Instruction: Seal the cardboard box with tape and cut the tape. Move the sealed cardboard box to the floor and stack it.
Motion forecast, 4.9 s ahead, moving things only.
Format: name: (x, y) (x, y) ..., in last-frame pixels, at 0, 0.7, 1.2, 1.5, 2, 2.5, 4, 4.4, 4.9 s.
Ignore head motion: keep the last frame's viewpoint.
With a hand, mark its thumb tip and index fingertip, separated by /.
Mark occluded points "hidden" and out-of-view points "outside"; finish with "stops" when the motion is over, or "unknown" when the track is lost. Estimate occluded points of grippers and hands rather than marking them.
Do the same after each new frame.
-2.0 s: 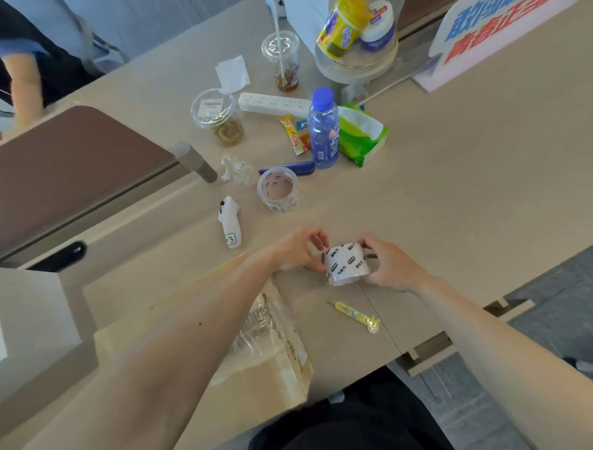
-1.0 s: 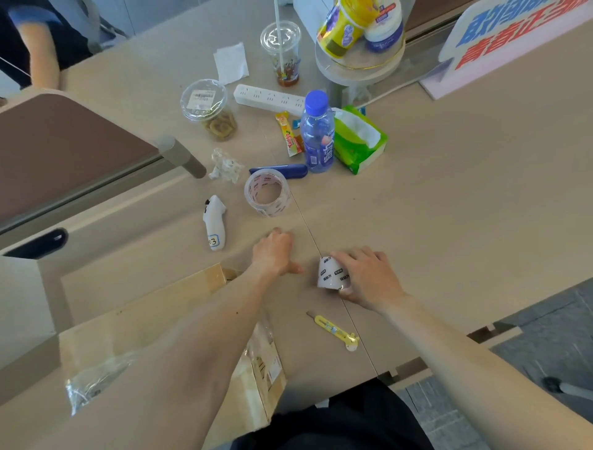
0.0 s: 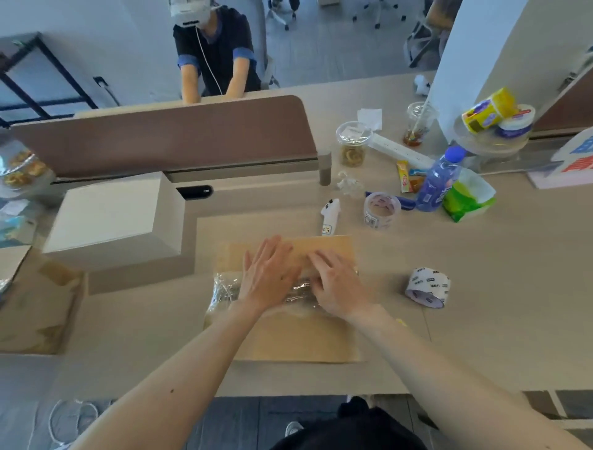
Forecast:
brown cardboard box with sealed seam: (287, 297) (288, 296) (289, 295) (268, 284) (99, 238) outside outside outside outside
left hand: (298, 267)/(291, 249) (255, 285)/(212, 261) (250, 280)/(222, 273) (227, 274)/(194, 272) (27, 245)/outside outside outside outside outside
right hand: (314, 277)/(311, 257) (321, 289)/(360, 261) (321, 280)/(353, 266) (309, 262)/(331, 251) (146, 195)/(167, 184) outside outside outside outside

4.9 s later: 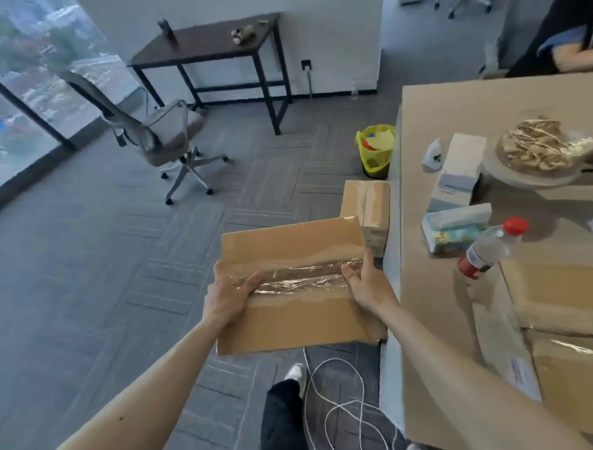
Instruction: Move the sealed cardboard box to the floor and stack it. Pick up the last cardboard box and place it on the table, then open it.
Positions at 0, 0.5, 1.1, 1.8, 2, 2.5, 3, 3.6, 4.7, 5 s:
brown cardboard box with sealed seam: (296, 285) (317, 282) (337, 289) (335, 287) (342, 295) (342, 295) (342, 295) (342, 295) hidden hidden
brown cardboard box with slit tape and label: (547, 339) (547, 339) (547, 339) (547, 339) (547, 339) (547, 339) (547, 339) outside outside outside
left hand: (261, 272)/(227, 262) (296, 268)/(278, 262) (320, 277)/(304, 272) (320, 274)/(306, 262) (321, 251)/(317, 247) (401, 194)/(396, 198) (574, 300)/(549, 283) (589, 367)/(552, 298) outside outside
right hand: (342, 262)/(362, 249) (351, 277)/(372, 271) (367, 287)/(383, 284) (364, 286)/(374, 279) (355, 266)/(355, 266) (424, 212)/(419, 223) outside outside outside outside

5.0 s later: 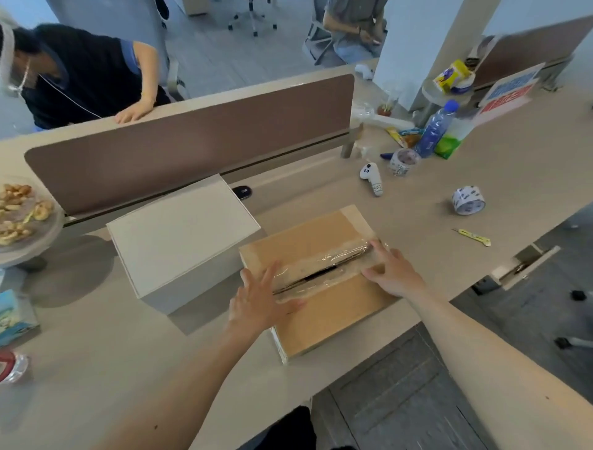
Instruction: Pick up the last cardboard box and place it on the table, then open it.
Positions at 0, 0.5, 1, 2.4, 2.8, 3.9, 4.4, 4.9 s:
brown cardboard box with slit tape and label: (320, 276) (349, 252) (356, 249) (360, 247) (365, 257) (371, 246) (372, 247) (357, 252)
left hand: (307, 301)/(277, 260) (350, 261)/(319, 231) (366, 240)/(342, 215) (332, 153)/(329, 151) (347, 199)/(325, 185) (376, 222)/(372, 226) (329, 223)/(326, 220) (322, 266)/(305, 229)
right hand: (361, 269)/(370, 239) (396, 239)/(400, 214) (395, 243)/(386, 228) (431, 247)/(416, 220) (412, 255)/(413, 218) (409, 232)/(395, 219) (439, 193)/(423, 178) (427, 216)/(411, 189)

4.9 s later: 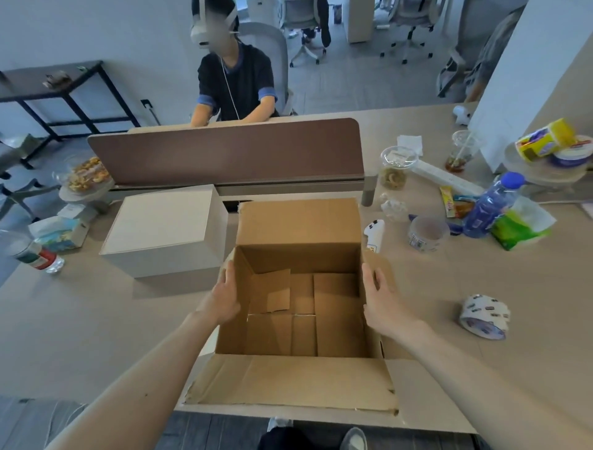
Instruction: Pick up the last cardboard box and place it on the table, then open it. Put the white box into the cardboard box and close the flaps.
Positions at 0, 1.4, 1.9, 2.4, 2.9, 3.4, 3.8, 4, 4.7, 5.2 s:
brown cardboard box with slit tape and label: (298, 306) (317, 311) stops
white box: (167, 229) (167, 229) (164, 223) (149, 221) (109, 198) (215, 216) (288, 255) (299, 277) (278, 310) (279, 329)
left hand: (236, 299)/(234, 257) (136, 227)/(122, 214) (144, 220)/(129, 206) (132, 219)/(112, 204) (89, 198)/(56, 175) (191, 209)/(152, 168) (261, 237)/(222, 195) (273, 258)/(235, 215) (257, 286)/(223, 249) (253, 318)/(233, 282)
right hand: (370, 303)/(366, 264) (191, 225)/(207, 208) (182, 221)/(204, 200) (174, 219)/(195, 196) (155, 194)/(176, 161) (271, 209)/(298, 167) (340, 244)/(369, 201) (352, 261)/(377, 220) (329, 288)/(350, 248) (335, 328)/(345, 297)

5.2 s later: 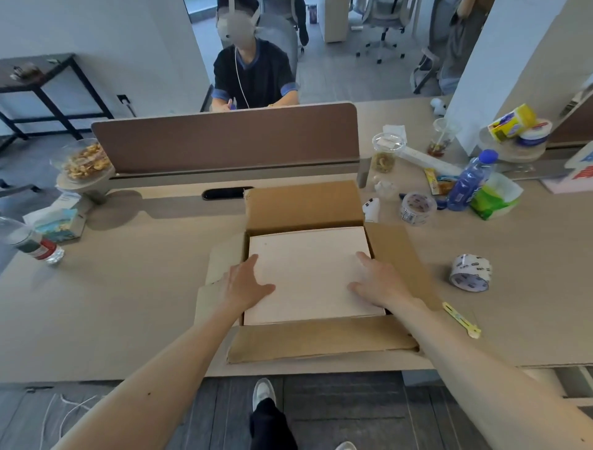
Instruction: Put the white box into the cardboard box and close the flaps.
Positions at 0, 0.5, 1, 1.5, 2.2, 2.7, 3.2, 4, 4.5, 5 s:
brown cardboard box with slit tape and label: (313, 283) (313, 283) (312, 278) (317, 280) (313, 280) (311, 271) (308, 260) (322, 268) stops
left hand: (276, 280)/(253, 252) (248, 275)/(215, 261) (216, 260)/(198, 256) (266, 236)/(257, 229) (265, 290)/(270, 279) (230, 234)/(248, 253) (245, 199)/(258, 214) (300, 238)/(281, 237) (377, 253)/(353, 235) (378, 256)/(352, 230)
right hand: (351, 283)/(356, 258) (379, 263)/(389, 250) (394, 260)/(418, 257) (381, 239)/(384, 242) (406, 316)/(373, 295) (364, 293)/(372, 276) (358, 266)/(370, 252) (370, 262)/(385, 253) (412, 238)/(414, 241) (444, 258)/(464, 265)

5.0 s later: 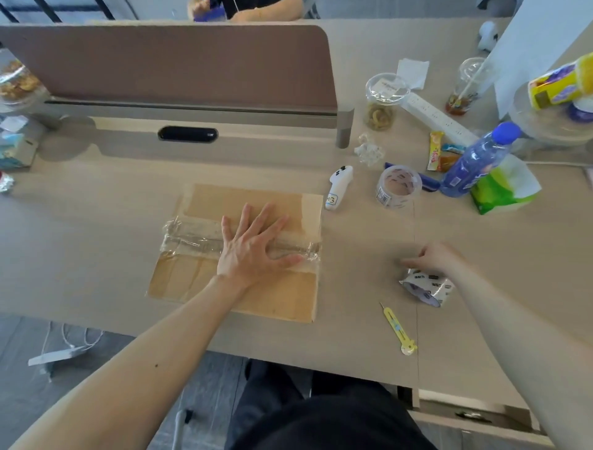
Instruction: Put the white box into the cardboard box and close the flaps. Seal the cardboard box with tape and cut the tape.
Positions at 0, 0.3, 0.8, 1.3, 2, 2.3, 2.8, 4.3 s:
tape roll with black-and-white print: (427, 286) (426, 292) (411, 272) (287, 241) (205, 234) (199, 234) (198, 233) (228, 234)
left hand: (300, 255)/(285, 214) (301, 255)/(284, 214) (302, 256)/(285, 214) (246, 216)/(254, 213) (155, 213)/(157, 224) (153, 221)/(154, 231) (164, 231)/(165, 241) (191, 255)/(191, 198)
right hand: (401, 259)/(421, 272) (410, 276)/(414, 283) (392, 252)/(402, 259) (262, 226)/(256, 230) (175, 220)/(205, 219) (163, 220)/(190, 218) (161, 222)/(181, 216) (202, 219)/(232, 221)

